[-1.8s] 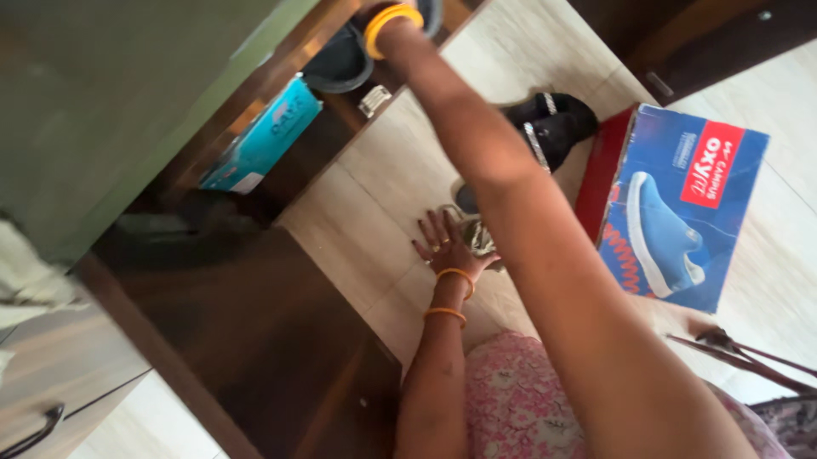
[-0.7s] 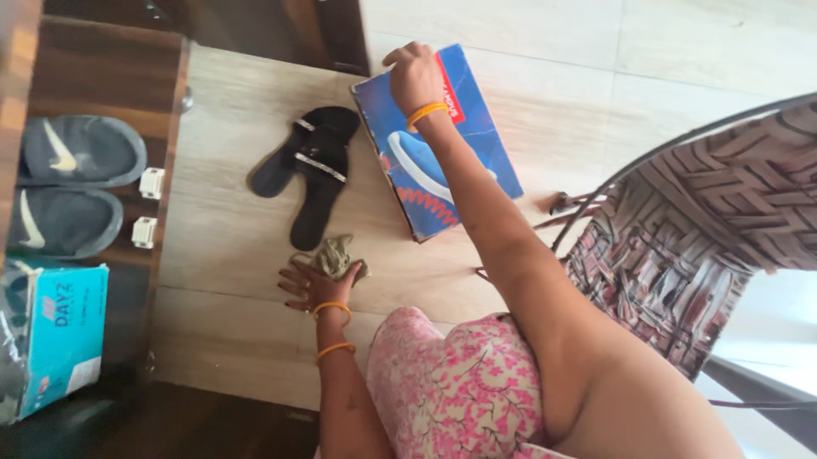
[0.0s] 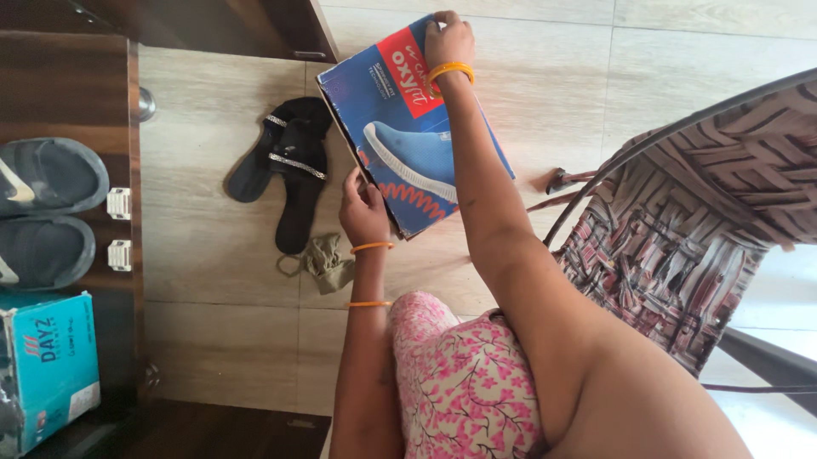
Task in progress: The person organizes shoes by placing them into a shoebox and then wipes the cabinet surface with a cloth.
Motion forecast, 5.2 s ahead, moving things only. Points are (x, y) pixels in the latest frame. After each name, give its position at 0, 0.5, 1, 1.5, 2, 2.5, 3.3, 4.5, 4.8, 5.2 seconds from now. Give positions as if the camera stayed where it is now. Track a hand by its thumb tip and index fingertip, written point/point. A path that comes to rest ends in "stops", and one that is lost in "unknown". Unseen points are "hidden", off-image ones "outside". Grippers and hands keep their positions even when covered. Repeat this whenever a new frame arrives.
blue Campus shoebox: (411, 128) (402, 127) (402, 138) (402, 137) (398, 140) (381, 145) (313, 167) (327, 211) (355, 178) (359, 177)
left hand: (373, 185)/(359, 166) (373, 187)/(370, 170) (427, 193)/(397, 173) (427, 204)/(375, 180) (412, 214)/(393, 212) (381, 226)/(361, 218) (330, 243)/(287, 232) (451, 254)/(414, 209) (437, 255)/(399, 212) (399, 248)/(355, 223)
right hand: (433, 22)/(438, 16) (439, 13)/(444, 16) (449, 28)/(458, 32) (453, 48)/(470, 52) (424, 48)/(451, 63) (408, 56)/(433, 74) (345, 121)/(366, 78) (401, 155)/(407, 113) (515, 125)/(523, 85) (506, 150)/(522, 137)

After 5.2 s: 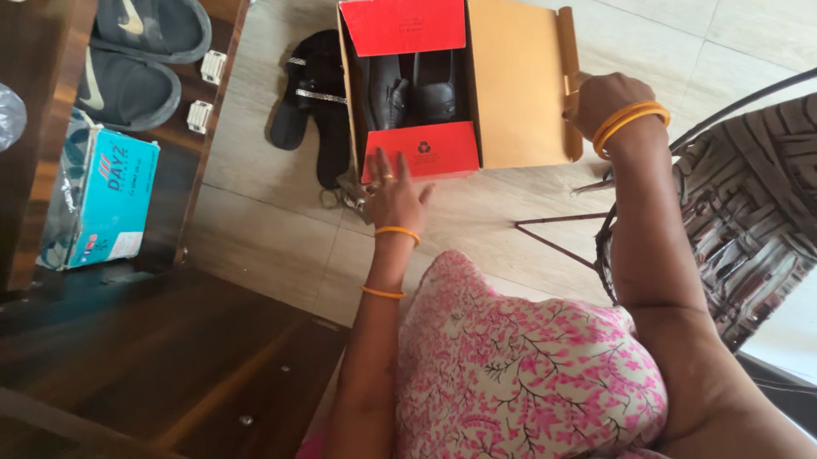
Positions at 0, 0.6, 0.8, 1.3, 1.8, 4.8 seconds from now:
blue Campus shoebox: (424, 89) (415, 85) (408, 88) (399, 97) (391, 102) (391, 93)
left hand: (433, 188)/(398, 153) (360, 147)/(354, 141) (342, 162)/(358, 160) (346, 163)/(328, 150) (351, 170)/(338, 155) (355, 187)/(345, 170)
right hand: (565, 113)/(585, 106) (545, 124)/(551, 83) (536, 126)/(542, 81) (520, 136)/(521, 88) (443, 78)/(431, 60) unknown

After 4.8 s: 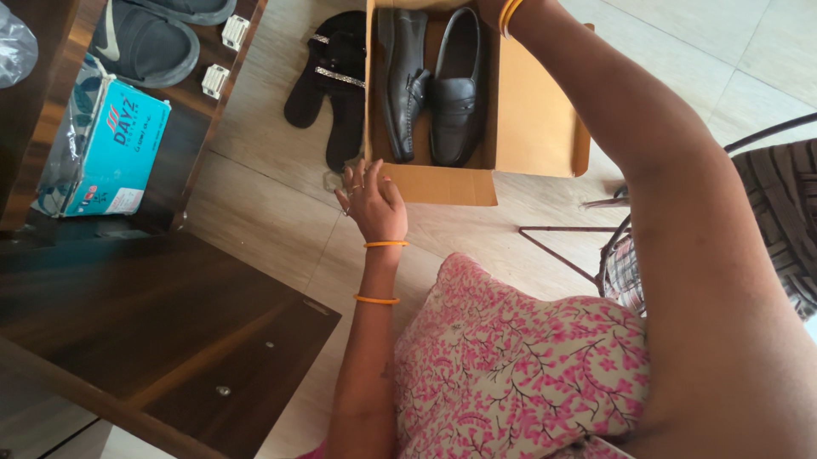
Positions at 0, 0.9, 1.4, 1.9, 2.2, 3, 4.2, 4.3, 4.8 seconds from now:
blue Campus shoebox: (440, 92) (440, 89) (441, 92) (440, 94) (439, 92) (446, 80) (454, 77) (454, 78) (468, 74)
left hand: (387, 180)/(379, 161) (389, 181)/(377, 160) (390, 180)/(373, 159) (390, 175)/(365, 157) (388, 173)/(357, 161) (441, 211)/(421, 157) (445, 218)/(426, 158) (445, 217)/(427, 158) (450, 218)/(435, 157)

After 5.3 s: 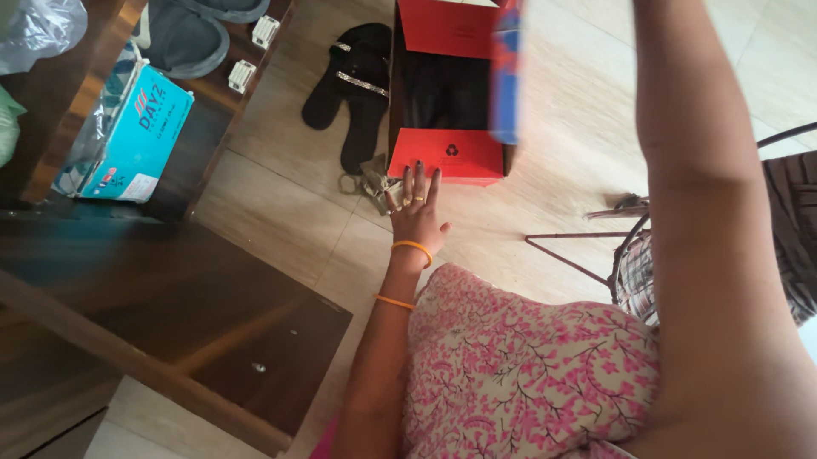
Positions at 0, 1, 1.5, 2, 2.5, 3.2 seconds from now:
blue Campus shoebox: (453, 89) (441, 80) (441, 78) (448, 73) (449, 75) (478, 89)
left hand: (448, 226)/(437, 168) (380, 136)/(354, 126) (400, 139)/(379, 118) (403, 143)/(379, 115) (405, 143)/(381, 112) (407, 135)/(405, 127)
right hand: (505, 41)/(513, 9) (462, 32)/outside (443, 36)/outside (403, 38)/outside outside outside

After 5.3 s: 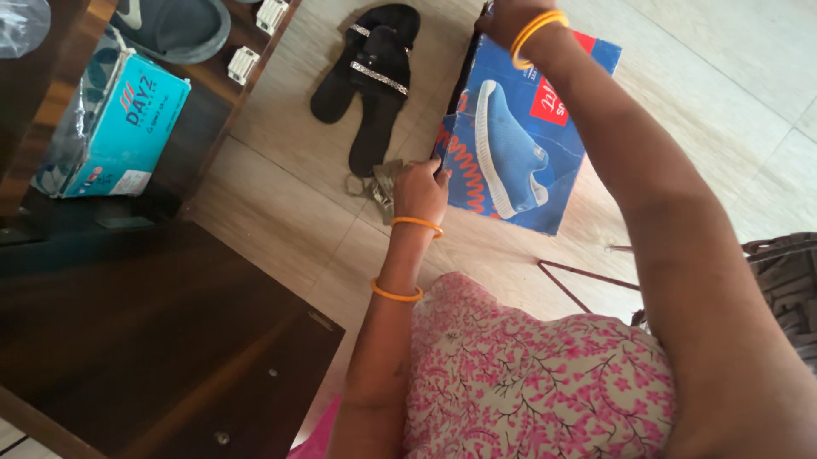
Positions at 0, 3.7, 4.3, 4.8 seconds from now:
blue Campus shoebox: (526, 128) (517, 123) (514, 122) (480, 113)
left hand: (448, 168)/(439, 157) (449, 173)/(431, 148) (444, 172)/(425, 150) (447, 189)/(420, 166)

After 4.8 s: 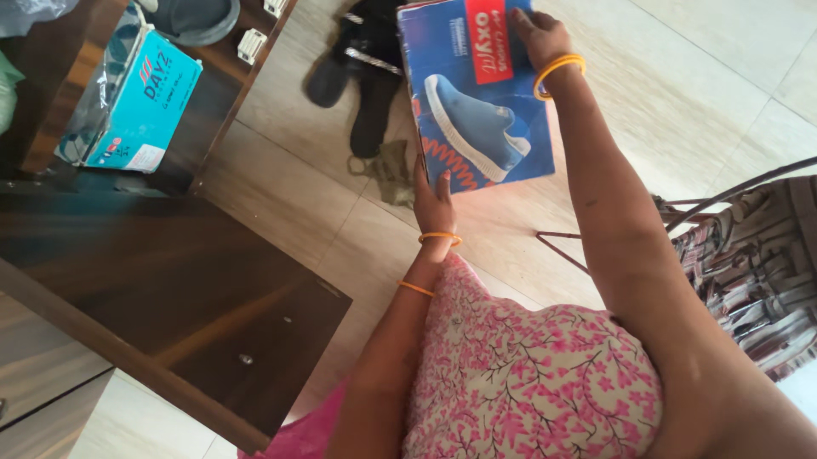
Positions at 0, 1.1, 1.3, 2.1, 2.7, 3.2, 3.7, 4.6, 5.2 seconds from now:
blue Campus shoebox: (476, 96) (479, 72) stops
dark Nike slide sandal: hidden hidden hidden hidden outside outside (243, 6) (206, 33) (210, 15)
left hand: (446, 171)/(421, 151) (389, 175)/(356, 154) (389, 181)/(355, 160) (411, 173)/(378, 148) (416, 178)/(387, 159) stops
right hand: (518, 14)/(524, 21) (427, 113)/(405, 61) (424, 108)/(404, 59) (521, 11)/outside outside outside unknown

